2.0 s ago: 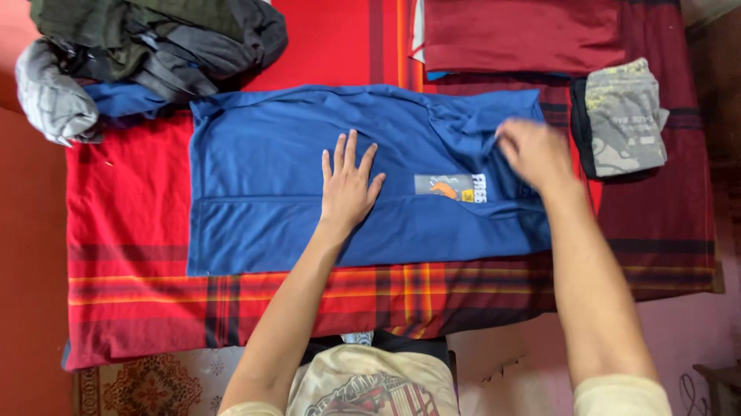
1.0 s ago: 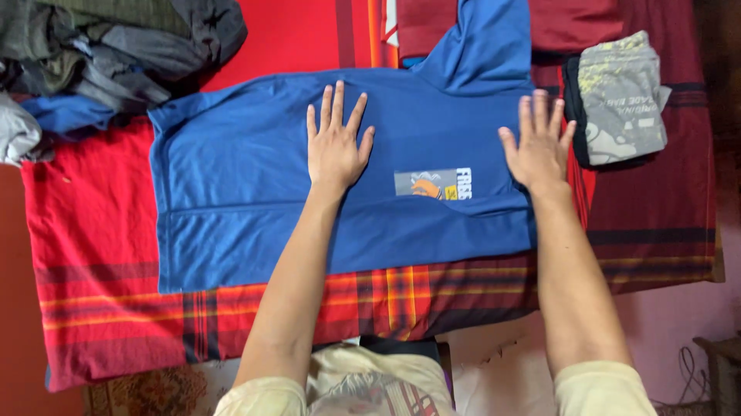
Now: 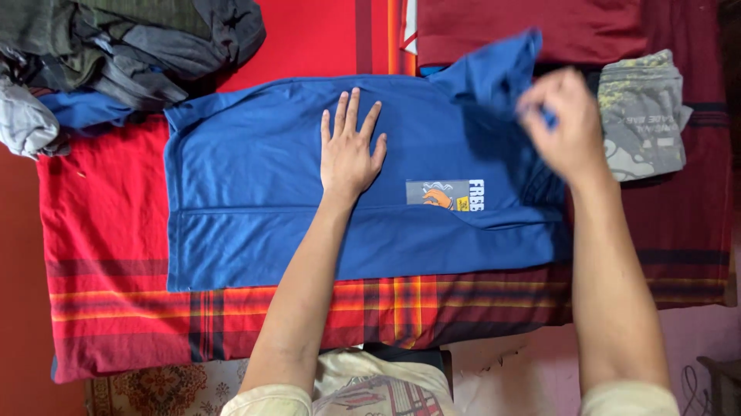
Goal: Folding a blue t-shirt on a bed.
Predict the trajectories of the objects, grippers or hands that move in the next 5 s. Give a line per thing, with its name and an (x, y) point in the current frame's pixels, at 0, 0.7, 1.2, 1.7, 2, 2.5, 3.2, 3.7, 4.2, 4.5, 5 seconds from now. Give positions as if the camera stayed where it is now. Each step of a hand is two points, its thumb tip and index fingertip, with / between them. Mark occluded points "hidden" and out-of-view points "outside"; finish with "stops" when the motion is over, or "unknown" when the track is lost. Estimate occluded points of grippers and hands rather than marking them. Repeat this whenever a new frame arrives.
blue t-shirt: (365, 183) (360, 187) (356, 186) (356, 188) (351, 194) (349, 186) (368, 181) (358, 178) (353, 187) (360, 192) (359, 187)
left hand: (383, 137)/(378, 100) (474, 161)/(465, 138) (419, 178)/(416, 172) (451, 182)/(443, 175) (426, 116)/(410, 94) (408, 122)/(406, 85) (262, 149)/(247, 119) (221, 120)/(172, 92) (269, 101)/(273, 73) (279, 114)/(277, 102) (310, 135)/(309, 112)
right hand: (526, 110)/(530, 110) (483, 171)/(507, 143) (533, 167)/(543, 154) (511, 182)/(515, 167) (523, 116)/(539, 93) (511, 112)/(524, 90) (457, 135)/(469, 99) (469, 156)/(474, 124) (528, 139)/(532, 131) (535, 134)/(538, 125) (528, 156)/(529, 142)

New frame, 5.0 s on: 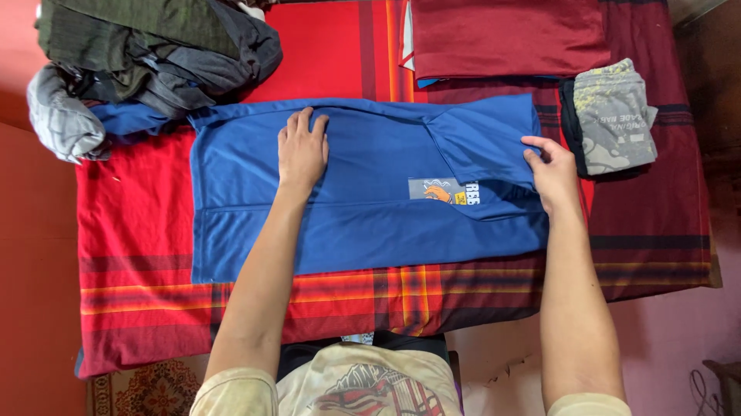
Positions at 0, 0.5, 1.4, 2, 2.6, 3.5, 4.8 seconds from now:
blue t-shirt: (370, 185) (371, 193) (360, 191) (387, 187) (386, 185) (381, 186) (382, 198)
left hand: (326, 137)/(326, 116) (369, 140)/(378, 124) (438, 185)/(449, 170) (211, 121)/(215, 97) (198, 142)/(198, 126) (286, 143)/(255, 111) (225, 223)/(231, 211)
right hand: (522, 152)/(522, 139) (510, 170)/(517, 154) (520, 165)/(523, 146) (419, 116)/(411, 101) (436, 122)/(428, 115) (428, 138)/(440, 99) (546, 197)/(542, 188)

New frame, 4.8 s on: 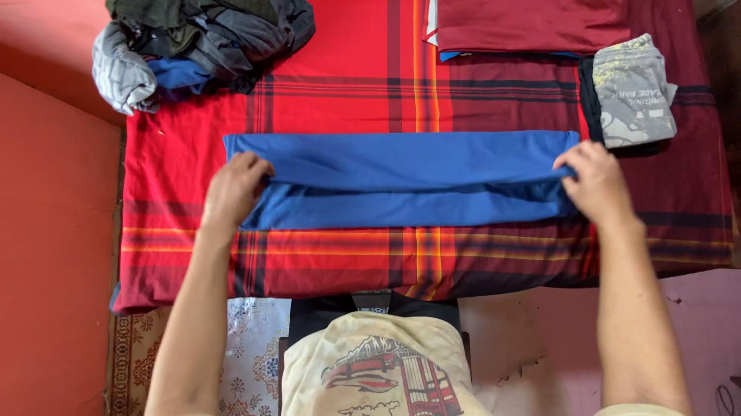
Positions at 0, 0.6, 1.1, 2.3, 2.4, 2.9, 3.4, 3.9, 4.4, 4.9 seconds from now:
left hand: (260, 183)/(267, 171) (251, 191)/(256, 182) (246, 198)/(257, 175) (233, 172)/(209, 162) (225, 169)/(209, 161) (262, 164)/(241, 138) (276, 181)/(257, 153) (279, 186)/(260, 158) (304, 193)/(288, 161) (201, 172)/(169, 154)
right hand: (564, 176)/(560, 166) (563, 198)/(562, 191) (552, 207)/(551, 197) (338, 180)/(338, 146) (338, 181)/(338, 147) (339, 183)/(339, 148) (309, 197)/(309, 160) (372, 187)/(387, 150) (379, 186)/(388, 152) (379, 187)/(388, 153)

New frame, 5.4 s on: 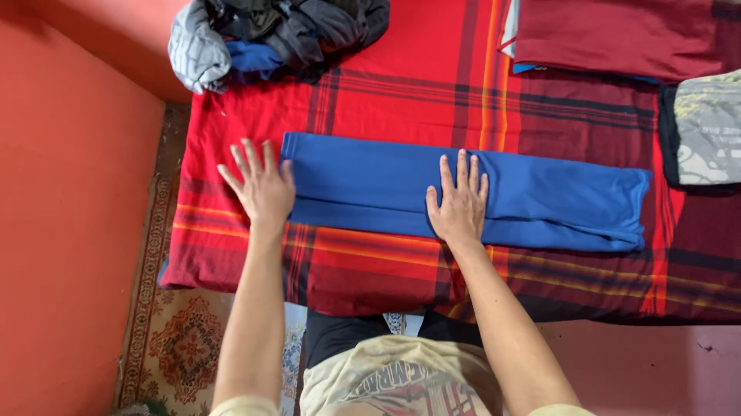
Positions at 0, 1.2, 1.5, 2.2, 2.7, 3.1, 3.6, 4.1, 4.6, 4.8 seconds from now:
blue t-shirt: (463, 195) (459, 188) (451, 178) (433, 171) stops
left hand: (287, 162)/(264, 141) (337, 140)/(326, 129) (328, 121)/(313, 112) (465, 174)/(464, 144) (487, 187)/(504, 167) (490, 193)/(507, 176) (425, 158)/(419, 127) stops
right hand: (432, 187)/(446, 153) (548, 164)/(557, 154) (549, 151)/(558, 141) (608, 162)/(631, 138) (614, 185)/(603, 167) (600, 218)/(592, 190) (441, 186)/(458, 151) (573, 169)/(614, 147) (528, 171)/(559, 137) (587, 169)/(622, 145)

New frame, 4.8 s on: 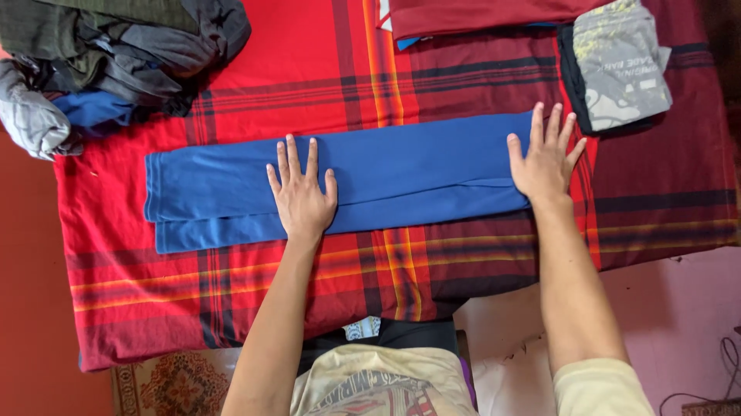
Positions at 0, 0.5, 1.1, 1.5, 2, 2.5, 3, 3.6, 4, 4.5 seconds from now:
left hand: (330, 173)/(312, 141) (330, 172)/(312, 141) (329, 172)/(312, 141) (330, 173)/(313, 143) (339, 179)/(323, 146) (372, 175)/(371, 145) (432, 180)/(429, 144) (429, 176)/(414, 135) stops
right hand: (506, 139)/(537, 104) (424, 184)/(444, 140) (507, 183)/(504, 171) (525, 196)/(516, 183) (417, 184)/(448, 137) (536, 124)/(550, 119) (529, 117)/(538, 122) (489, 149)/(509, 110) (458, 182)/(474, 140) (464, 179)/(483, 139)

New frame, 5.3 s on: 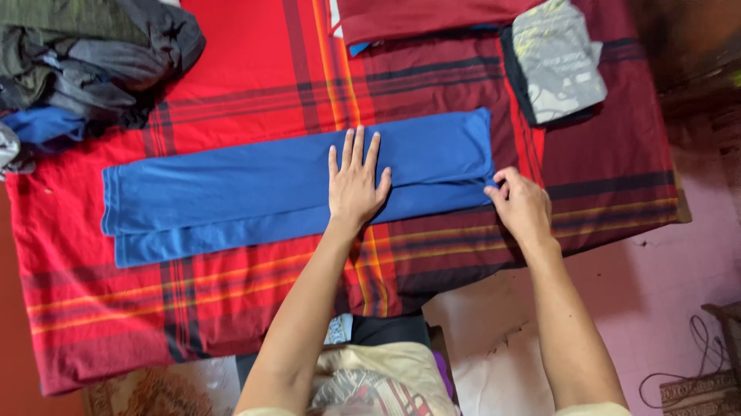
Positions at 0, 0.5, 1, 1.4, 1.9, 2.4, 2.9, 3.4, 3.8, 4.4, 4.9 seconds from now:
left hand: (389, 167)/(374, 128) (422, 177)/(432, 161) (408, 188)/(423, 168) (389, 165)/(377, 131) (330, 190)/(310, 153) (241, 197)/(211, 167) (183, 197)/(152, 170) (200, 218)/(176, 184) (208, 183)/(178, 149) (180, 183)/(127, 158) (141, 208)/(97, 190)
right hand: (487, 188)/(500, 179) (477, 149)/(490, 135) (458, 145)/(463, 114) (453, 142)/(469, 108) (431, 160)/(441, 126) (336, 173)/(330, 136) (299, 185)/(287, 153) (301, 181)/(291, 149) stops

